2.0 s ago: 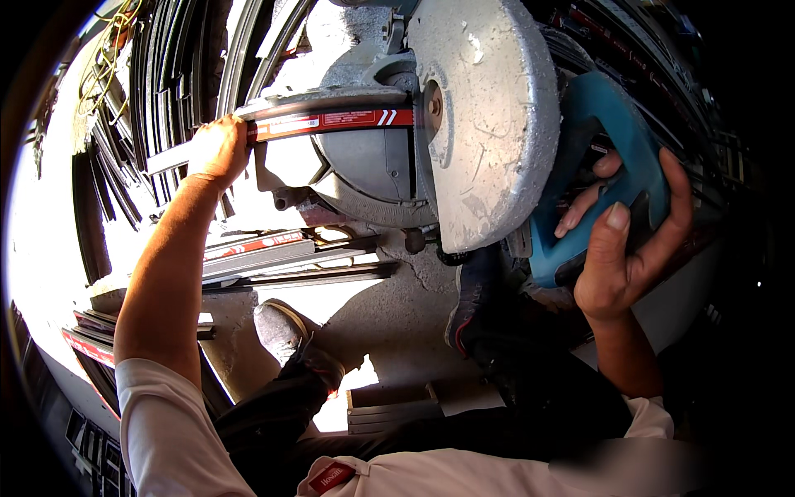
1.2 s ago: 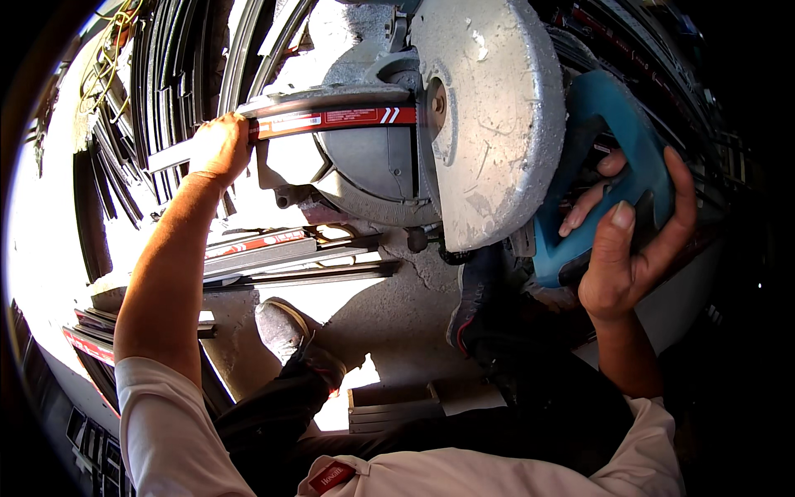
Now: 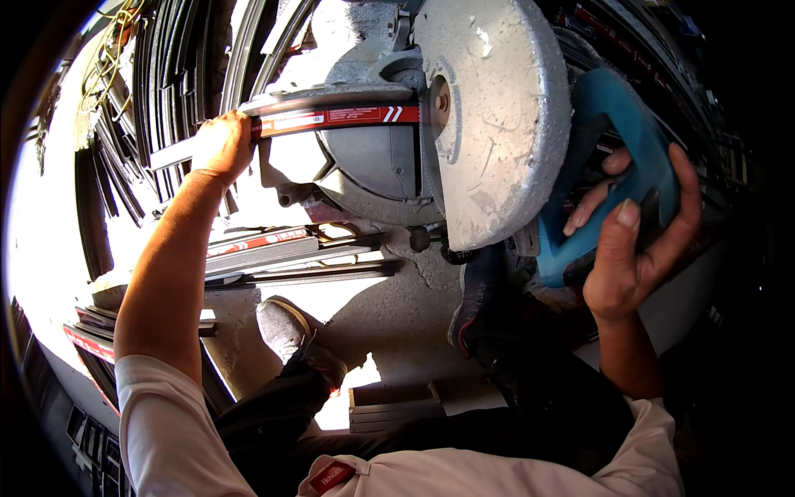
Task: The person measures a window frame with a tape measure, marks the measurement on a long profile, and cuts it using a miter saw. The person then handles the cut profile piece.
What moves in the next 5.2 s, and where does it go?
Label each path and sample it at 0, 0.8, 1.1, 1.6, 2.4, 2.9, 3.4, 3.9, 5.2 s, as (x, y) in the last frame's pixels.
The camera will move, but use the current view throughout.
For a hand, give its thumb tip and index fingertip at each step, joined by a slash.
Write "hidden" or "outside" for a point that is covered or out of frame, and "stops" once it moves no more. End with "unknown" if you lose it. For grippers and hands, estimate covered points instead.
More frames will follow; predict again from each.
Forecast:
miter saw with teal handle: (506, 127) (509, 120) (509, 125) (502, 124) (527, 125) (527, 128) (527, 132) (526, 135) (524, 143)
right hand: (627, 204)/(675, 142) (634, 192)/(677, 132) (626, 199)/(671, 139) (623, 202)/(670, 142) (611, 205)/(664, 145) (605, 208)/(658, 153) (594, 214)/(650, 162) (579, 222)/(638, 178) (548, 237)/(605, 208)

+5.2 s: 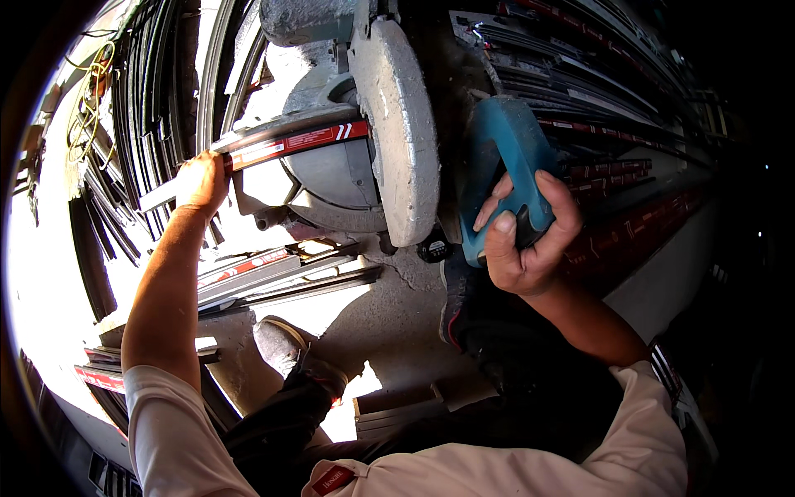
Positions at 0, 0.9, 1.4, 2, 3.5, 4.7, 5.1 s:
miter saw with teal handle: (410, 133) (434, 61) outside (502, 99) stops
short black profile piece with red label: (252, 154) (222, 194) (189, 268) (392, 406) (465, 347) (460, 358) (467, 361)
left hand: (224, 164)/(214, 166) (189, 225)/(176, 210) (163, 301)/(147, 295) (283, 338)/(263, 318) (455, 389)/(464, 352) (479, 398)/(480, 370) (485, 400)/(485, 375)
right hand: (493, 216)/(535, 175) outside outside outside/(502, 470) (458, 371)/(468, 331) (438, 361)/(450, 325) (445, 368)/(456, 324)

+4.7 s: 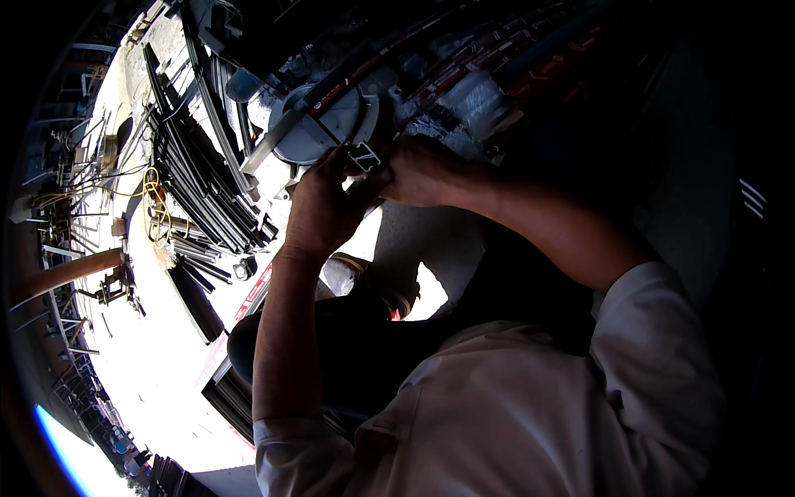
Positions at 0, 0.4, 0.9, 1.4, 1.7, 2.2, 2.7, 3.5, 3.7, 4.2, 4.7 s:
right hand: (368, 183)/(364, 159) (366, 181)/(368, 156) (378, 179)/(368, 160) (379, 179)/(371, 159) (368, 170)/(375, 151) (370, 172)/(373, 148) (370, 167)/(372, 146) (375, 165)/(372, 142) (372, 161)/(367, 141) (370, 167)/(365, 138) (379, 176)/(364, 146)

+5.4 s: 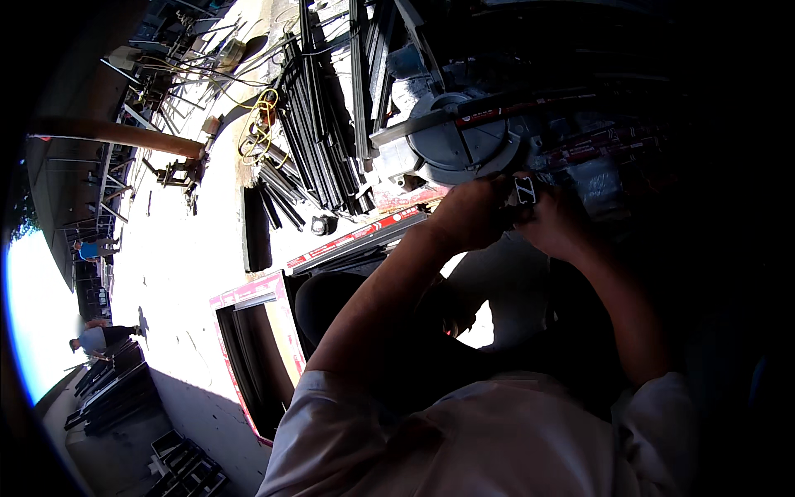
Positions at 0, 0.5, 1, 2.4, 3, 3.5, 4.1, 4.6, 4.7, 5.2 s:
short black profile piece with red label: (522, 195) (533, 184) hidden (512, 195) (508, 192) (506, 193) stops
left hand: (515, 219)/(511, 195) (529, 217)/(519, 192) (531, 206)/(530, 189) (509, 217)/(506, 193) (508, 214)/(506, 196) (502, 213)/(502, 193) (500, 217)/(497, 194) (498, 216)/(498, 194) (497, 217)/(498, 194) (505, 217)/(505, 198)
right hand: (517, 215)/(513, 181) (522, 213)/(520, 189) (521, 207)/(528, 195) (508, 222)/(507, 199) (504, 216)/(509, 190) (504, 218)/(510, 189) (507, 219)/(506, 189) (513, 215)/(503, 173) (512, 214)/(502, 169) (506, 210)/(505, 177)

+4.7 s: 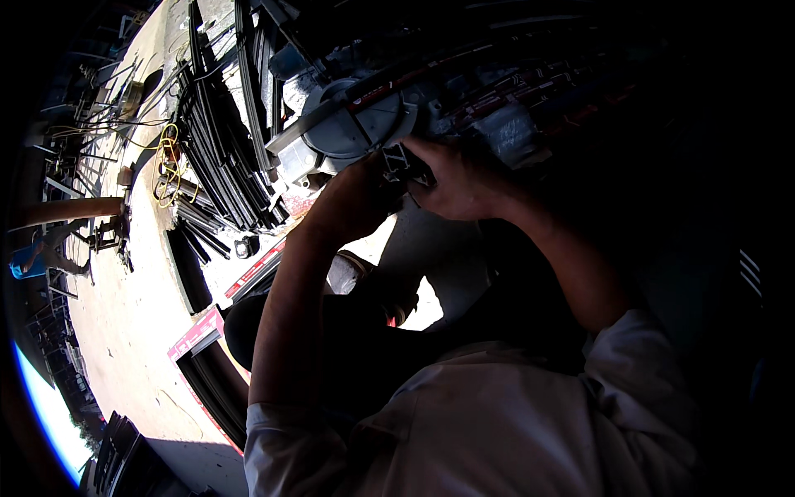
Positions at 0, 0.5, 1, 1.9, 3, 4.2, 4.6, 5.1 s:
left hand: (399, 192)/(396, 168) (407, 190)/(404, 170) (405, 197)/(405, 163) (416, 204)/(405, 169) (418, 206)/(404, 164) (415, 201)/(399, 160) stops
right hand: (412, 185)/(390, 142) (404, 183)/(397, 148) (405, 188)/(389, 148) (407, 162)/(416, 167) (404, 160)/(408, 158) (421, 144)/(429, 146) (435, 165)/(439, 161) (421, 184)/(414, 155)

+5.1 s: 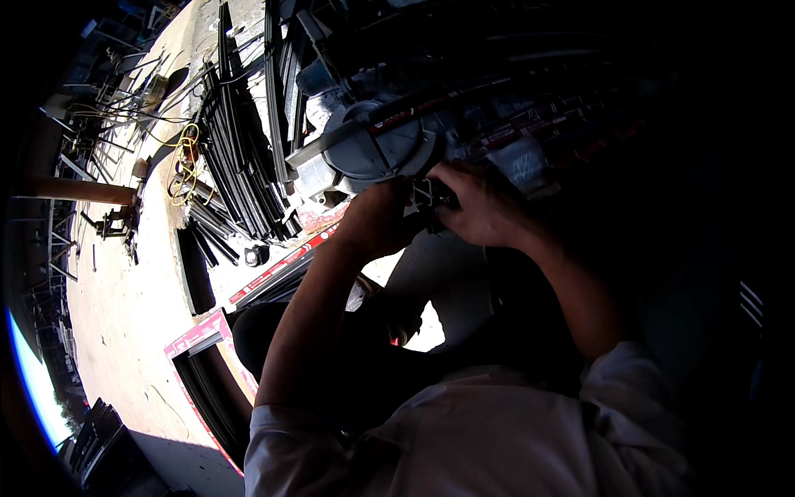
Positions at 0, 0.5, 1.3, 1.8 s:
right hand: (439, 210)/(434, 182) (431, 215)/(425, 179) (432, 210)/(423, 179) (431, 214)/(419, 174)

